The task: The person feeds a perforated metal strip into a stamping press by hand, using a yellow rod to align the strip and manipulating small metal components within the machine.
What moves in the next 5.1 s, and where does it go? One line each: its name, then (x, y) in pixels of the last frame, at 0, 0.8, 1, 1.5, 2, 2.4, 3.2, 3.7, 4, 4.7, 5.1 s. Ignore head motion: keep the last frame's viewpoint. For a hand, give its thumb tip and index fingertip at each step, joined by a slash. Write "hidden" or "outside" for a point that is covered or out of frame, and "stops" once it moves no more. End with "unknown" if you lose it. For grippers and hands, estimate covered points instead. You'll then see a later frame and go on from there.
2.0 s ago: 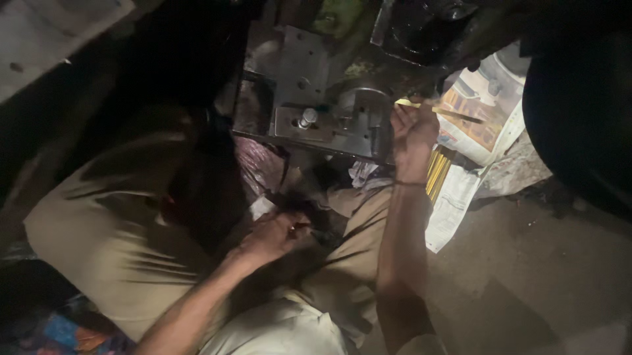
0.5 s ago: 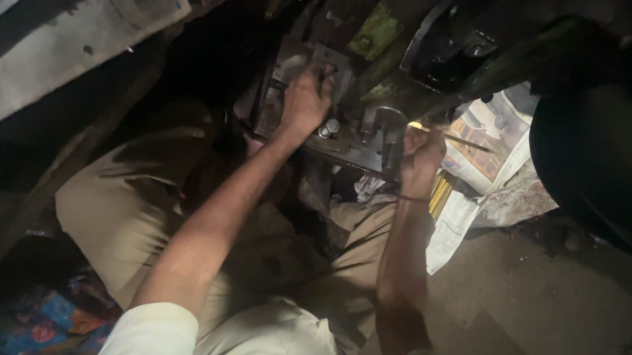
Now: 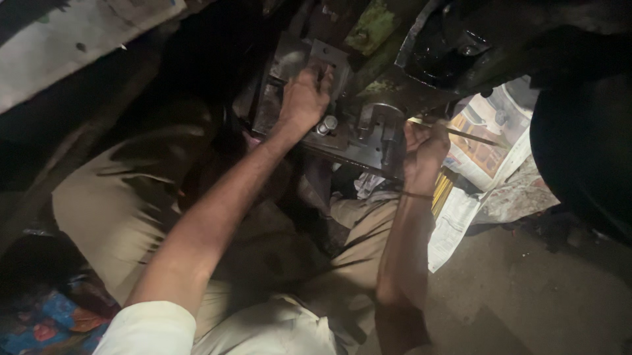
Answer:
long brass strip: (454, 132) (441, 129) (443, 130) (440, 132) (446, 133) (447, 131) (444, 132) (440, 134) (444, 132) (434, 129) (434, 129)
left hand: (329, 75)/(328, 67) (329, 93)/(326, 92) (327, 93)/(326, 93) (331, 90)/(330, 94) (332, 88)/(331, 90) (330, 88)/(327, 85) (333, 86)/(322, 87) (335, 85)/(327, 87) (342, 86)/(331, 93) (332, 84)/(323, 88) (333, 83)/(321, 85)
right hand: (440, 123)/(429, 118) (429, 119)/(416, 119) (429, 119)/(418, 121) (436, 124)/(427, 119) (439, 124)/(432, 121) (442, 122)/(426, 123) (444, 125)/(427, 122) (436, 126)/(429, 124) (442, 124)/(424, 123) stops

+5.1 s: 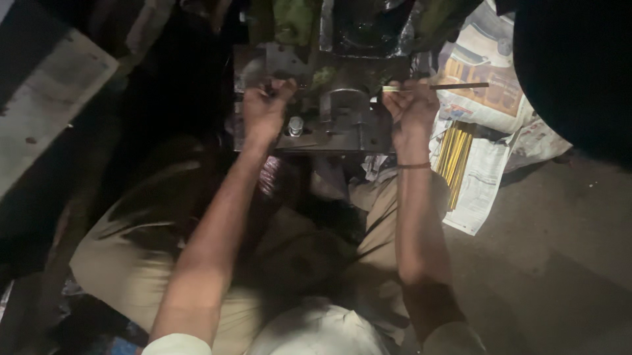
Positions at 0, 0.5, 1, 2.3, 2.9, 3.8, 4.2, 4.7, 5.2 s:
long brass strip: (420, 88) (415, 87) (408, 89) (395, 90) (396, 89) (395, 86) (398, 87) (387, 85) (388, 84)
left hand: (294, 83)/(286, 89) (296, 86)/(299, 92) (291, 80)/(297, 92) (293, 81)/(301, 90) (288, 80)/(297, 89) (294, 78)/(300, 93) (298, 77)/(305, 91) (285, 82)/(290, 90) (290, 79)/(293, 96)

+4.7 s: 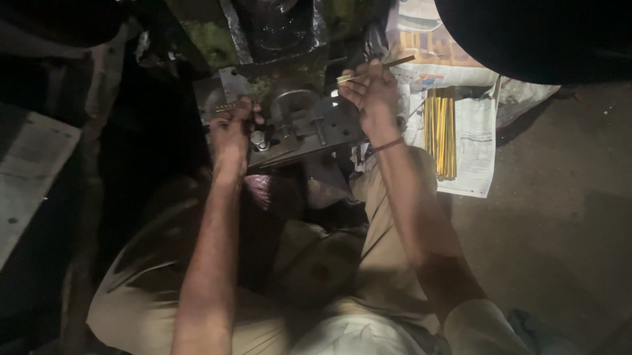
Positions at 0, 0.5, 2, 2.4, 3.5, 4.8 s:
long brass strip: (348, 78) (347, 77) (332, 71) (321, 75) (352, 79) (230, 108)
left hand: (248, 100)/(256, 106) (249, 97)/(258, 112) (210, 110)/(182, 106) (216, 101)/(188, 88) (243, 99)/(239, 108) (249, 100)/(260, 109)
right hand: (376, 60)/(363, 70) (370, 62)/(358, 70) (356, 54)/(342, 63) (342, 63)/(336, 65) (381, 62)/(367, 71) (383, 65)/(369, 74)

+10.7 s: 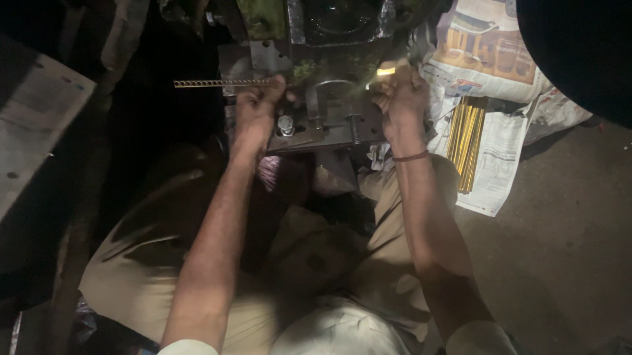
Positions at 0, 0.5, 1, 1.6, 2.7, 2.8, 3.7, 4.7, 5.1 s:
long brass strip: (237, 83) (233, 86) (233, 83) (231, 81) (226, 84) (224, 84) (218, 86) (214, 87) (213, 87)
left hand: (281, 78)/(291, 95) (277, 78)/(287, 88) (273, 77)/(280, 91) (281, 78)/(291, 96) (270, 78)/(273, 94) (275, 77)/(283, 96) (274, 79)/(283, 93) (277, 80)/(286, 91) (274, 80)/(284, 98)
right hand: (404, 62)/(389, 68) (404, 62)/(390, 68) (401, 61)/(389, 69) (399, 61)/(385, 67) (387, 61)/(379, 77) (386, 62)/(379, 80) (382, 61)/(381, 74) (377, 68)/(370, 77) (379, 66)/(371, 72)

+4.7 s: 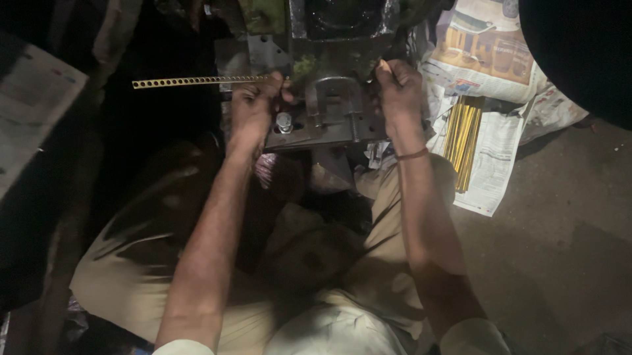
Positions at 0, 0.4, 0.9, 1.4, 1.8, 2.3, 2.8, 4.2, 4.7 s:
long brass strip: (215, 80) (215, 80) (213, 79) (210, 77) (207, 78) (205, 81) (203, 81) (191, 80) (191, 82)
left hand: (279, 74)/(289, 86) (277, 75)/(287, 93) (276, 76)/(288, 86) (277, 72)/(286, 98) (280, 72)/(290, 97) (277, 74)/(285, 85) (272, 74)/(273, 88) (271, 77)/(282, 86) (277, 74)/(285, 91)
right hand: (380, 65)/(373, 74) (382, 63)/(374, 69) (379, 66)/(374, 75) (382, 69)/(375, 71) (378, 74)/(374, 78) (378, 70)/(381, 73) (374, 65)/(365, 68) (368, 73)/(367, 79) (359, 69)/(357, 74)

